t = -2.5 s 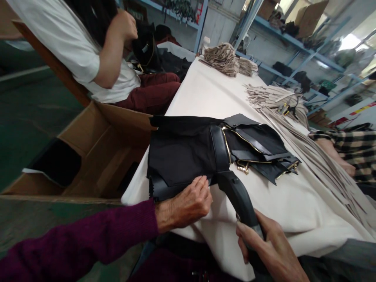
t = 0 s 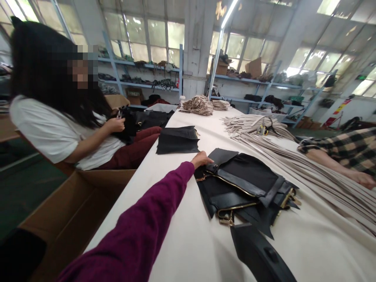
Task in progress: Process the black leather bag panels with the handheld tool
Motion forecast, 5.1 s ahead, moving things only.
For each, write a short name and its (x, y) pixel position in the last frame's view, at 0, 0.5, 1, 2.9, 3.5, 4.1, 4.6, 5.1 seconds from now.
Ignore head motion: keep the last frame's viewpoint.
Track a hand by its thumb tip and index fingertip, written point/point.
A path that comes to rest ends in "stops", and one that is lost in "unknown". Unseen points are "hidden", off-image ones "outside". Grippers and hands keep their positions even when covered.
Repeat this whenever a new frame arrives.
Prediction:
black handheld tool: hidden hidden outside hidden (240, 275) outside hidden hidden
black leather bag panel: (242, 174) (240, 181) (227, 191) (216, 188) (215, 187) (221, 191) (205, 204) (190, 230)
left hand: (211, 159)/(208, 158) (214, 178)/(213, 181) (217, 210)/(206, 213) (209, 212)/(210, 220) (212, 213)/(211, 226) (208, 194)/(216, 187) (219, 199)/(217, 204) (217, 213)/(213, 221)

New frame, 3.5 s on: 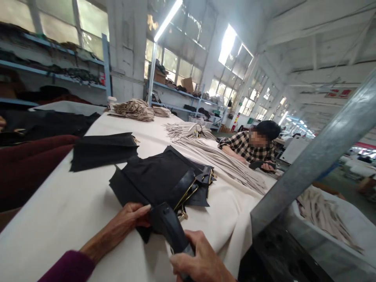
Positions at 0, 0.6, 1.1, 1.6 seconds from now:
black handheld tool: (173, 233) (196, 230) hidden hidden
black leather bag panel: (153, 182) (161, 186) (146, 201) (130, 226)
left hand: (153, 205)/(153, 216) (149, 192)/(157, 183) (159, 192)/(157, 196) (155, 201)/(153, 208)
right hand: (177, 262)/(179, 239) (196, 255)/(200, 243) unknown

